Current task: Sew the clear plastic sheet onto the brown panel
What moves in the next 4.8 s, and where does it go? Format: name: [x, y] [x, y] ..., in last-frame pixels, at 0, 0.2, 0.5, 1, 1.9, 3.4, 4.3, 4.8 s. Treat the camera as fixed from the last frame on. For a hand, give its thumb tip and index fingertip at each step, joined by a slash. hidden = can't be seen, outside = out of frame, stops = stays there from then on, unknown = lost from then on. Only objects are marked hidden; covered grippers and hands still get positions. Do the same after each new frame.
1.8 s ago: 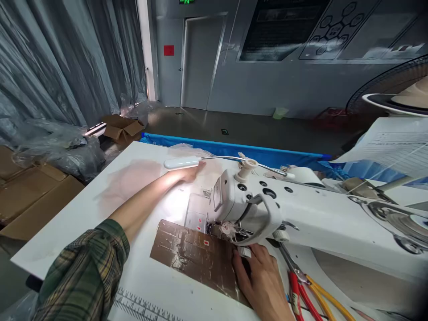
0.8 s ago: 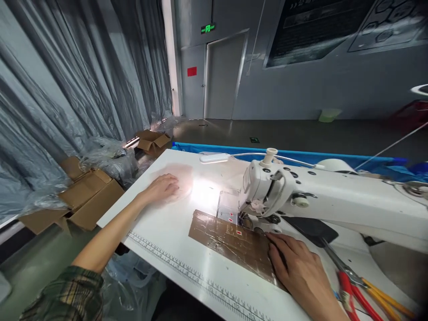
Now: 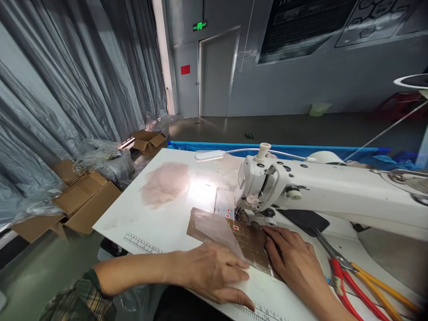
sheer pale pink sheet: [217, 236] [224, 242] [218, 240] [230, 300] [225, 233] [224, 234] [220, 240] [220, 226]
left hand: [251, 304]/[245, 279] [217, 224]/[219, 225] [204, 213]/[205, 216] [248, 276]/[243, 280] [219, 203]/[218, 204] [225, 218]/[228, 215] [224, 214]/[220, 214] [228, 200]/[226, 197]
right hand: [268, 238]/[260, 228] [268, 238]/[260, 228] [269, 238]/[260, 228] [247, 306]/[217, 276] [248, 229]/[245, 226] [233, 238]/[238, 241] [225, 245]/[223, 242] [234, 244]/[225, 232]

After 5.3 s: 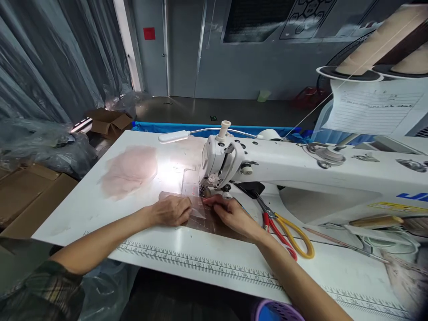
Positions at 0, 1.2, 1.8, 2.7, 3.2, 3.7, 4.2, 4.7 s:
left hand: [190, 210]/[190, 212] [192, 217]/[191, 218] [192, 208]/[197, 205] [189, 219]/[194, 219] [193, 206]/[195, 191] [189, 227]/[190, 228] [191, 219]/[188, 222] [194, 227]/[193, 226]
right hand: [214, 205]/[204, 207] [207, 210]/[196, 200] [211, 215]/[199, 213] [208, 212]/[196, 202] stops

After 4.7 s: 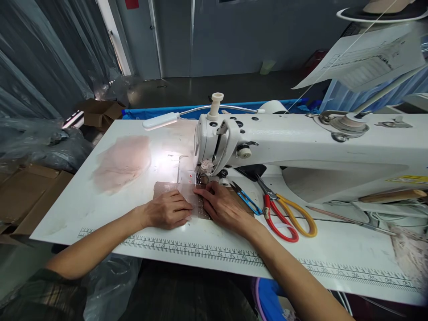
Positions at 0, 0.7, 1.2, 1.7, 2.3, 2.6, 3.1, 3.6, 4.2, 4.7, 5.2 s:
left hand: [190, 217]/[190, 215] [188, 216]/[187, 214] [188, 214]/[187, 213] [186, 213]/[186, 196] [188, 192]/[189, 191] [189, 196]/[190, 190] [188, 200]/[190, 192] [187, 199]/[190, 192] [187, 199]/[188, 191] [185, 200]/[187, 191] [191, 198]/[190, 185]
right hand: [204, 199]/[194, 191] [205, 201]/[193, 194] [208, 203]/[193, 198] stops

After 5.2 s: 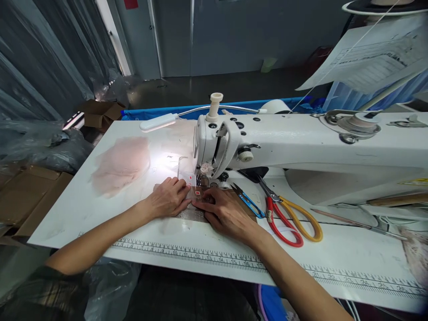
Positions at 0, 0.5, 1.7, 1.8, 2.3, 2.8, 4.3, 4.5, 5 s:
sheer pale pink sheet: [189, 207] [188, 202] [188, 198] [188, 199] [189, 200] [192, 204] [192, 204] [193, 204] [192, 200]
left hand: [191, 200]/[190, 187] [194, 193]/[193, 185] [195, 193]/[195, 184] [195, 193]/[195, 184] [195, 196]/[196, 182] [188, 216]/[190, 213] [185, 223]/[187, 216] [185, 223]/[187, 214] [189, 217]/[190, 206]
right hand: [205, 208]/[191, 203] [206, 202]/[195, 196] [207, 203]/[195, 196] [207, 203]/[195, 196] [208, 203]/[196, 196] [206, 202]/[195, 195] [207, 203]/[196, 194] [207, 201]/[198, 192] [207, 199]/[197, 189]

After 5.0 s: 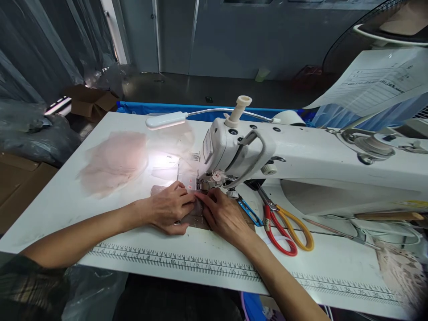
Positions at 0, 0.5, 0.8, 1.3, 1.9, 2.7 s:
sheer pale pink sheet: [192, 205] [192, 196] [191, 188] [190, 179] [187, 169] [185, 163]
blue thread snips: [249, 210] [249, 210] [249, 210] [249, 210] [251, 202] [253, 191]
left hand: [188, 223]/[189, 211] [190, 215]/[194, 201] [189, 209]/[195, 196] [190, 209]/[196, 190] [191, 210]/[196, 184] [189, 178]/[190, 181]
right hand: [207, 205]/[197, 193] [206, 204]/[197, 192] [207, 204]/[197, 193] [211, 199]/[201, 191] [220, 191]/[216, 190] [225, 177]/[228, 185]

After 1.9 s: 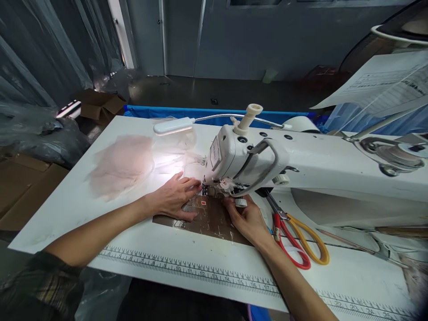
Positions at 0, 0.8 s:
blue thread snips: [259, 210] [261, 199]
left hand: [196, 216]/[201, 189] [194, 183]/[195, 185]
right hand: [226, 197]/[222, 195] [232, 183]/[235, 191]

